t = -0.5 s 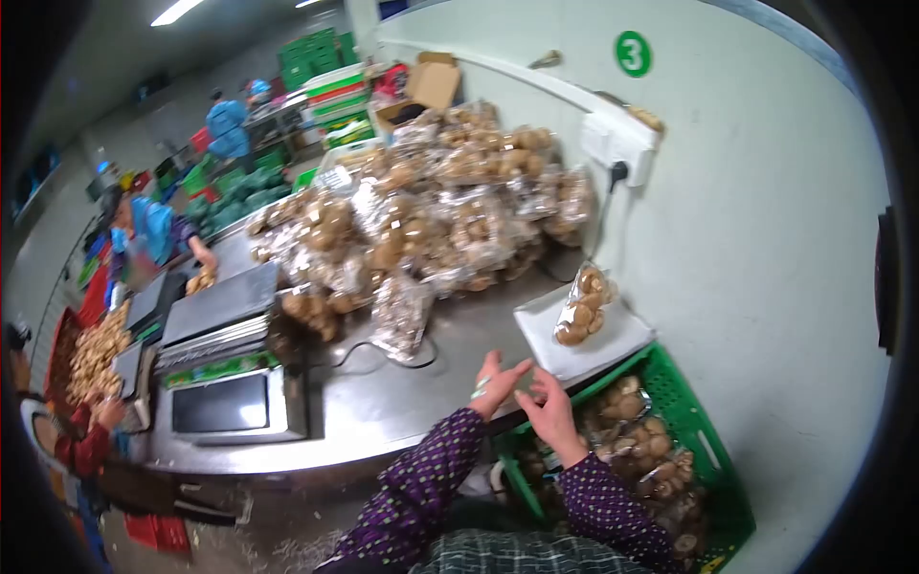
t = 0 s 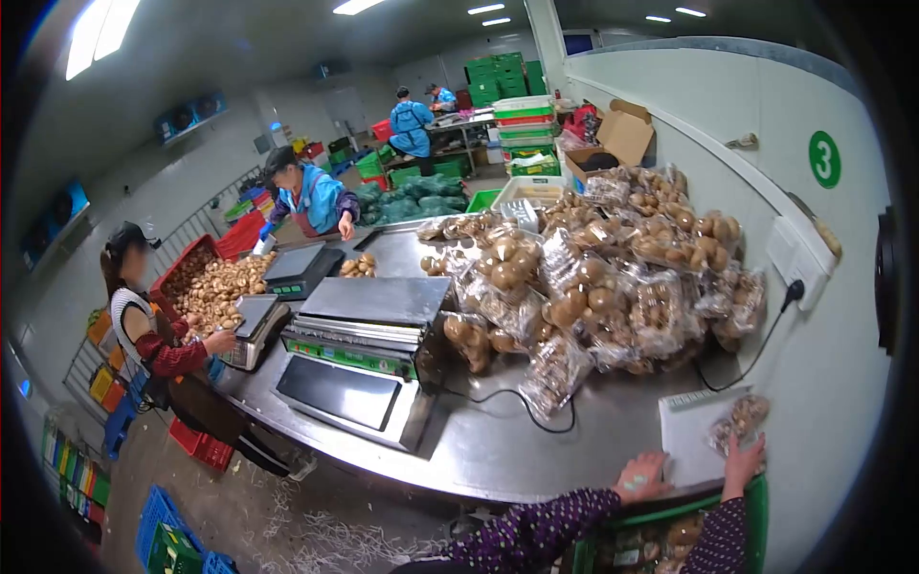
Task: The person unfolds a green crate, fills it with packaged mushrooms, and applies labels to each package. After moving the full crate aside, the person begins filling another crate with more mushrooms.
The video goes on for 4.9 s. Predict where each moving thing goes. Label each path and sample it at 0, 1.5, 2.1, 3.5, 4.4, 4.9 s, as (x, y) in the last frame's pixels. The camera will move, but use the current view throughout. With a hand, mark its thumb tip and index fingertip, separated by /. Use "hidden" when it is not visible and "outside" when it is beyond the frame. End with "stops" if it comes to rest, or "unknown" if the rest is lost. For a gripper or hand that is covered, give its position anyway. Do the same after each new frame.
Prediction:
wrapped mushroom pack: (740, 425) (642, 549) hidden (702, 526) stops
wrapped mushroom pack: (554, 376) (554, 376) (590, 407) outside outside outside
wrapped pack of large mushrooms: (582, 304) (582, 304) (582, 304) (675, 544) (651, 559) (651, 559)
left hand: (668, 486)/(663, 457) (587, 420)/(580, 400) (572, 456)/(586, 433) (677, 518)/(673, 528) (644, 556)/(667, 526) (571, 390)/(564, 384)
right hand: (734, 438)/(763, 434) (658, 538)/(650, 543) (578, 406)/(617, 394) outside outside (633, 528)/(652, 520)

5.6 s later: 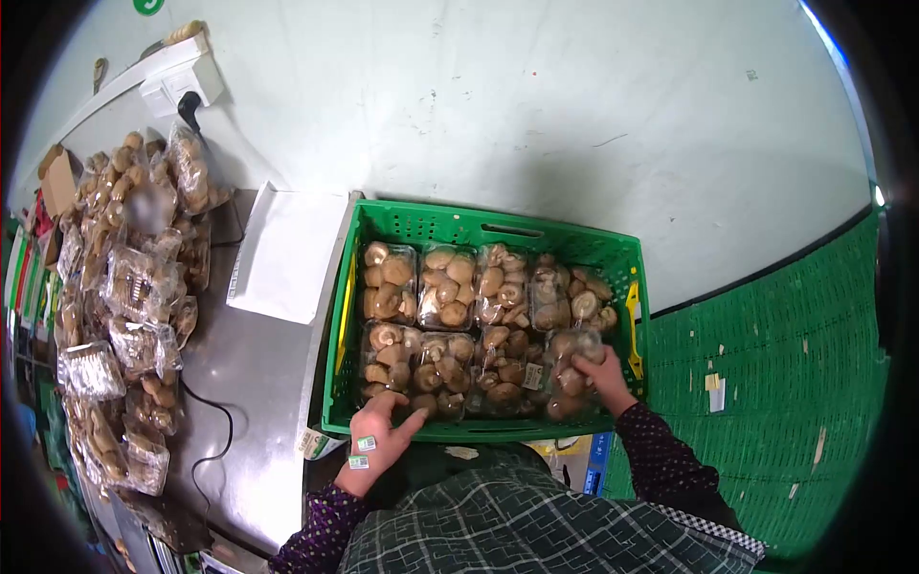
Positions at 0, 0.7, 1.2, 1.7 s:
wrapped pack of large mushrooms: (104, 439) (111, 443) (77, 433) (77, 433)
left hand: (422, 414)/(405, 405) (157, 459)/(160, 480) (149, 426)/(147, 427) (94, 463)/(99, 475)
right hand: (578, 358)/(587, 347) (272, 387)/(254, 354) (128, 445)/(110, 419) (54, 391)/(57, 374)

